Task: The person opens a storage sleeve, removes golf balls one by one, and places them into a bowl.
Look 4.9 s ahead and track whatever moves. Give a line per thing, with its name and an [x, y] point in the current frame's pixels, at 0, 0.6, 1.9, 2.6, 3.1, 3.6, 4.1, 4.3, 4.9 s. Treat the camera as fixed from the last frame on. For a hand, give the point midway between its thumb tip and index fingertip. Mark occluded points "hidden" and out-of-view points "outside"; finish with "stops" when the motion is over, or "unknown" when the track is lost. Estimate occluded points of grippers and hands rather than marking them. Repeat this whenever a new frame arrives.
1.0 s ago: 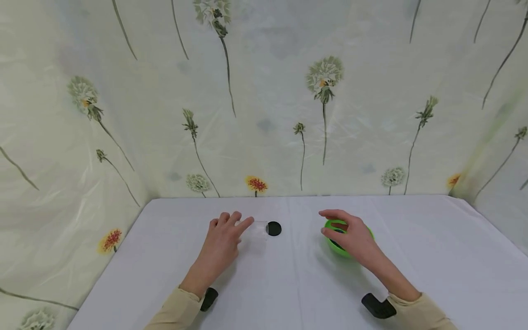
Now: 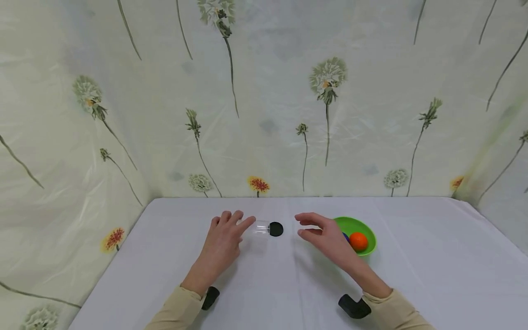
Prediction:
orange golf ball: hidden hidden hidden hidden [271, 237] [276, 237] [278, 236] [279, 235] [286, 235]
left hand: [257, 227] [260, 228] [264, 231] stops
right hand: [306, 222] [294, 224] [285, 230] [284, 232] [283, 233] [284, 231] [287, 230] [289, 230] [293, 230]

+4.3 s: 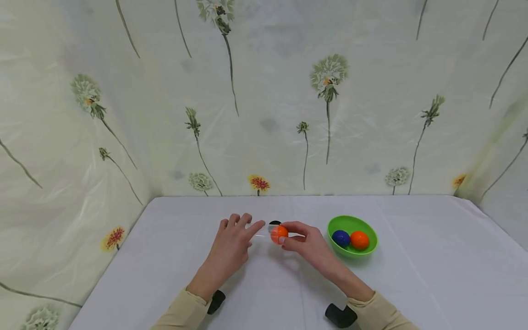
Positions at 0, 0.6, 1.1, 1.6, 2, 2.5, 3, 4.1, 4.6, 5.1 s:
clear plastic storage sleeve: [258, 233] [257, 230] [254, 229] [254, 228] [253, 228] [252, 229] [251, 229] [251, 229] [251, 229] [243, 224]
orange golf ball: [280, 235] [286, 234] [309, 221] [338, 213] [349, 212] [353, 216] [350, 220] [346, 230] [346, 230] hidden
right hand: [289, 229] [294, 230] [316, 218] [342, 209] [353, 209] [357, 214] [354, 217] [354, 217] [347, 214] [335, 215]

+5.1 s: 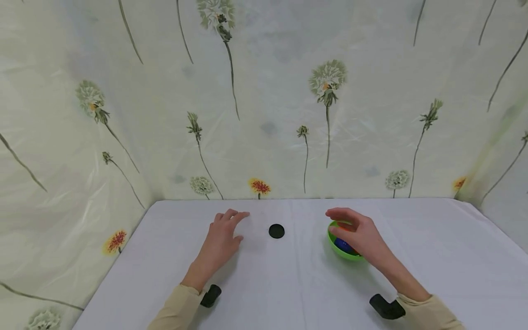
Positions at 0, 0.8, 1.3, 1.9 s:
clear plastic storage sleeve: [244, 226] [237, 212] [241, 215] [242, 214]
left hand: [256, 224] [250, 208] [253, 212] [251, 213]
right hand: [336, 217] [324, 219] stops

